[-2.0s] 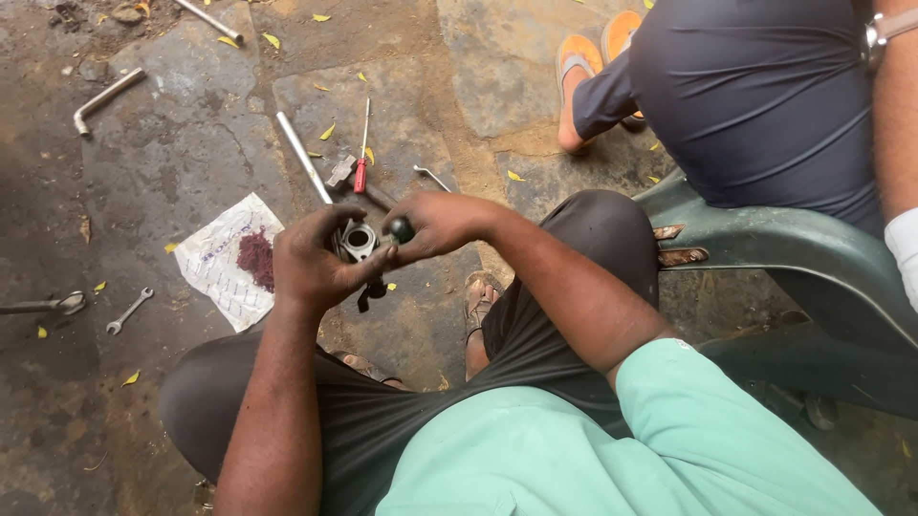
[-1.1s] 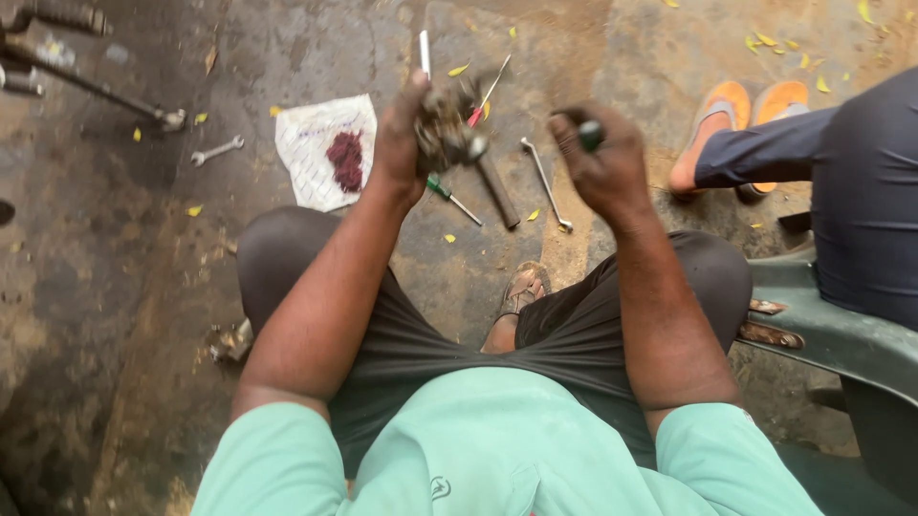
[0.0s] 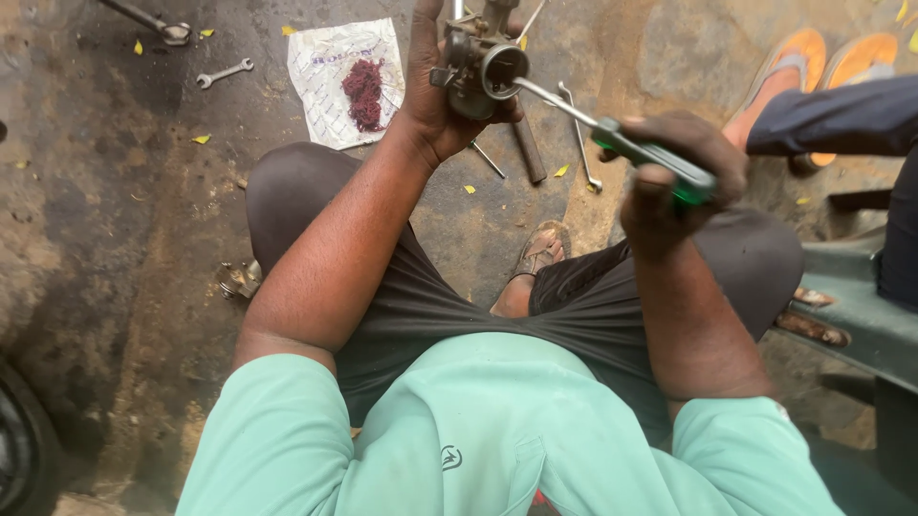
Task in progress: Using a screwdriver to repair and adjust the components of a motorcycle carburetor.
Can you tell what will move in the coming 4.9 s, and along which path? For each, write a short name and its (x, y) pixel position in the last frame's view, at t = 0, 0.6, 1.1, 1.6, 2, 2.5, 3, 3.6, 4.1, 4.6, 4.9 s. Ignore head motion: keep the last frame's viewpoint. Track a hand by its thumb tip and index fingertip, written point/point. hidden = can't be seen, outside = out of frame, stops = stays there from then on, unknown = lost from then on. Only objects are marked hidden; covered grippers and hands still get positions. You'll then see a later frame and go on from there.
metal motorcycle carburetor: (483, 63) (514, 90) (492, 74) (488, 81) (493, 75) (489, 71) (486, 67) (490, 70) (526, 108) (532, 130) (530, 134)
large green-handled screwdriver: (614, 138) (594, 126) (544, 147) (543, 157) (551, 142) (543, 146) (534, 148) (618, 140) (651, 78) (577, 127) (563, 137)
left hand: (421, 10)/(512, 33) (491, 37)/(538, 62) (467, 24)/(525, 48) (468, 33)/(511, 44) (466, 28)/(509, 37) (459, 21)/(493, 27) (454, 18)/(493, 16) (468, 22)/(505, 22) (549, 96)/(527, 75) (549, 132)/(540, 93) (541, 141)/(538, 107)
right hand: (652, 179)/(632, 122) (579, 141)/(596, 127) (494, 176)/(539, 131) (500, 167)/(536, 143) (511, 151)/(539, 125) (518, 165)/(524, 122) (513, 154)/(505, 135) (611, 138)/(600, 118) (625, 71)/(631, 43) (562, 154)/(566, 116) (551, 166)/(566, 137)

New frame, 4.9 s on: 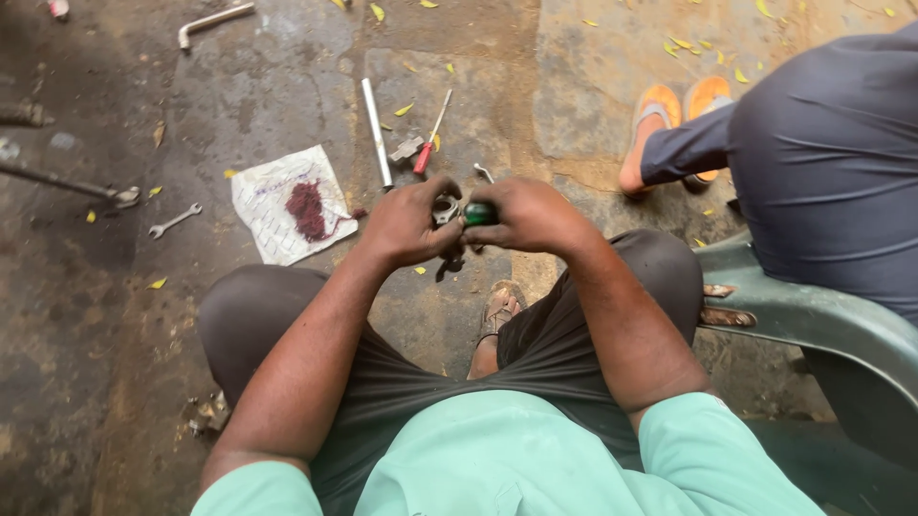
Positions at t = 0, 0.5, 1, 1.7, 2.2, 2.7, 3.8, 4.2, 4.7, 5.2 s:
metal motorcycle carburetor: (448, 218) (448, 212) (449, 208) (443, 203) (456, 208) (458, 178) (421, 150) (418, 153) (420, 166) (408, 160)
large green-handled screwdriver: (475, 215) (495, 197) (496, 193) (489, 197) (511, 180) (561, 138) (480, 172) (485, 170) (495, 182) (469, 181)
left hand: (457, 222)/(450, 195) (456, 210)/(446, 182) (454, 202)/(444, 180) (453, 199)/(438, 177) (473, 207)/(450, 177) (459, 190)/(453, 163) (419, 157)/(405, 137) (415, 159)/(405, 143) (418, 175)/(413, 168) (406, 169)/(399, 161)
right hand: (470, 240)/(477, 214) (482, 215)/(478, 192) (482, 209)/(489, 194) (472, 209)/(484, 196) (485, 187)/(489, 177) (572, 120)/(558, 130) (490, 184)/(475, 158) (495, 184)/(476, 158) (511, 186)/(484, 171) (480, 189)/(462, 170)

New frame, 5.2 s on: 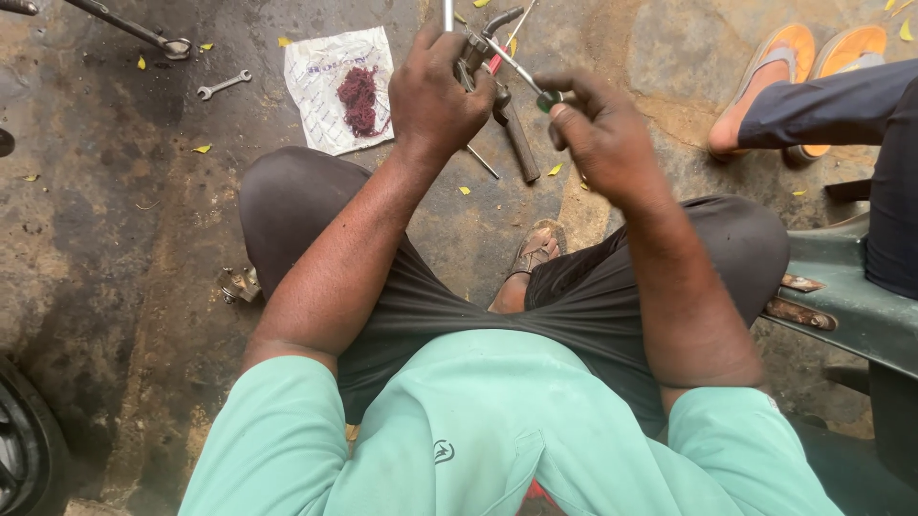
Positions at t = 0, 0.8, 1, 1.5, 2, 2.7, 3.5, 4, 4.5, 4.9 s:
metal motorcycle carburetor: (478, 60) (494, 80) (501, 68) (485, 74) (484, 102) (476, 94) (432, 65) (435, 78) (430, 66) (428, 66)
large green-handled screwdriver: (546, 99) (585, 107) (585, 99) (738, 26) (637, 94) (586, 119) (613, 154) (558, 166) (553, 171) (555, 162)
left hand: (474, 72)/(468, 59) (488, 90)/(477, 86) (498, 80)/(486, 61) (488, 70)/(486, 63) (482, 92)/(485, 79) (469, 63)/(485, 67) (409, 19)/(418, 40) (416, 17)/(431, 34) (414, 16)/(425, 19) (412, 21)/(426, 15)
right hand: (557, 111)/(541, 84) (599, 120)/(576, 93) (593, 116)/(576, 87) (710, 58)/(734, 23) (620, 102)/(638, 83) (566, 139)/(583, 101) (622, 171)/(602, 133) (541, 191)/(547, 152) (543, 192)/(545, 164) (553, 189)/(552, 160)

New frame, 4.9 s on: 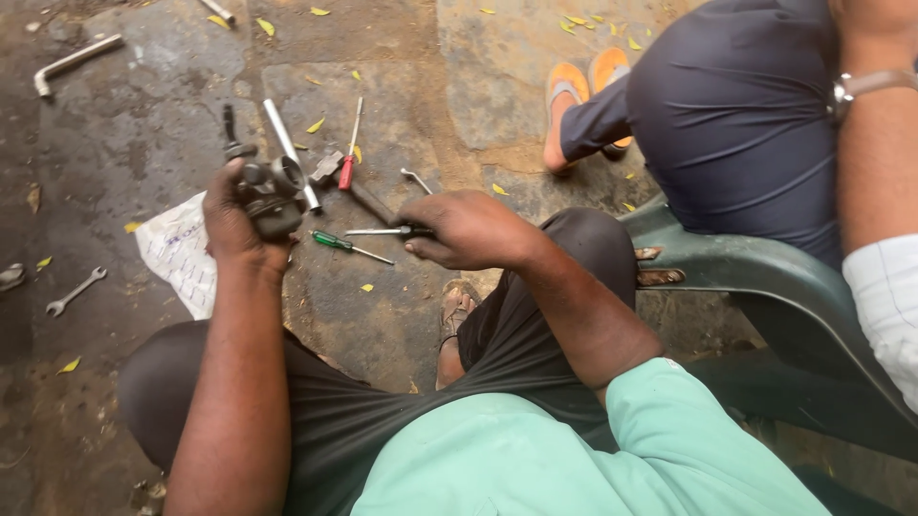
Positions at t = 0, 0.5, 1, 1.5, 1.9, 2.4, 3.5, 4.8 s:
metal motorcycle carburetor: (267, 191) (283, 196) (290, 198) (291, 193) (289, 202) (288, 200) (286, 191) (277, 199)
large green-handled screwdriver: (404, 231) (389, 228) (385, 228) (394, 214) (420, 172) (395, 203) (482, 125) (402, 209)
left hand: (236, 161)/(248, 151) (244, 164)/(272, 145) (248, 164)/(281, 145) (250, 158)/(286, 141) (248, 167)/(285, 149) (249, 165)/(285, 149) (245, 157)/(287, 142) (197, 161)/(286, 143)
right hand: (412, 253)/(401, 230) (408, 244)/(401, 218) (402, 240)/(395, 219) (410, 224)/(404, 203) (441, 190)/(434, 160) (415, 214)/(402, 190) (475, 144)/(476, 107) (421, 221)/(449, 190)

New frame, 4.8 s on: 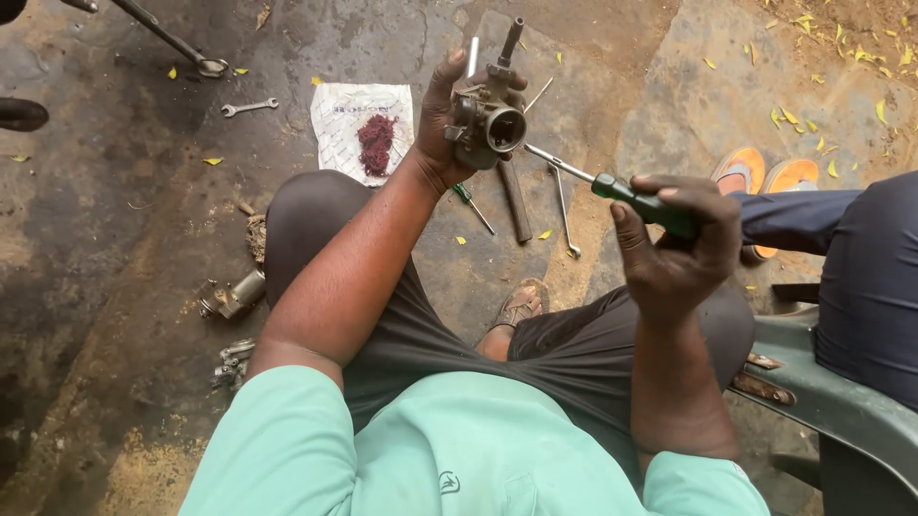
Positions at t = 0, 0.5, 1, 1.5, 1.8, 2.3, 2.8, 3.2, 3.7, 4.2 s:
metal motorcycle carburetor: (489, 120) (512, 147) (512, 139) (507, 135) (506, 138) (503, 135) (506, 138) (504, 134) (507, 139) (509, 144)
large green-handled screwdriver: (608, 186) (578, 197) (559, 193) (547, 188) (551, 189) (540, 190) (535, 192) (538, 187) (547, 192) (558, 194)
left hand: (458, 52)/(523, 76) (503, 86)/(545, 116) (501, 81)/(539, 107) (496, 84)/(529, 99) (501, 89)/(534, 107) (491, 83)/(530, 96) (492, 84)/(525, 97) (491, 87)/(518, 97) (499, 90)/(530, 102) (503, 96)/(536, 108)
right hand: (615, 207)/(668, 192) (582, 215)/(615, 211) (554, 205)/(573, 217) (545, 208)/(557, 220) (551, 208)/(566, 221) (537, 218)/(540, 231) (528, 223)/(530, 244) (530, 217)/(536, 237) (539, 216)/(550, 228) (558, 212)/(571, 221)

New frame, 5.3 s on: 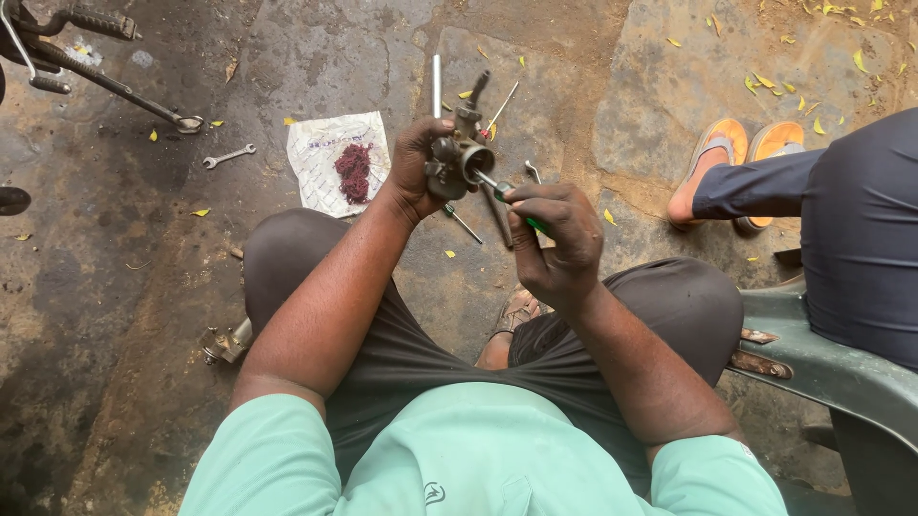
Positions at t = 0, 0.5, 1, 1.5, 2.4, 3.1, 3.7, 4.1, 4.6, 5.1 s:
metal motorcycle carburetor: (458, 156) (442, 145) (460, 158) (431, 142) (437, 135) (443, 141) (447, 135) (449, 136) (454, 143) (465, 149)
large green-handled screwdriver: (506, 192) (485, 191) (521, 184) (749, 85) (770, 75) (753, 83) (656, 149) (682, 137) (628, 150) (576, 184)
left hand: (447, 121)/(477, 127) (423, 109)/(452, 110) (443, 123)/(472, 114) (415, 114)/(424, 116) (424, 103)/(435, 100) (429, 103)/(437, 108) (423, 93)/(442, 106) (427, 92)/(453, 105) (432, 94)/(461, 107) (423, 86)/(482, 109)
right hand: (509, 210)/(515, 210) (484, 221)/(491, 228) (533, 193)/(546, 190) (758, 142)/(785, 109) (805, 133)/(798, 92) (789, 133)/(779, 96) (703, 142)/(707, 105) (719, 160)/(733, 106) (650, 160)/(697, 143) (583, 196)/(638, 182)

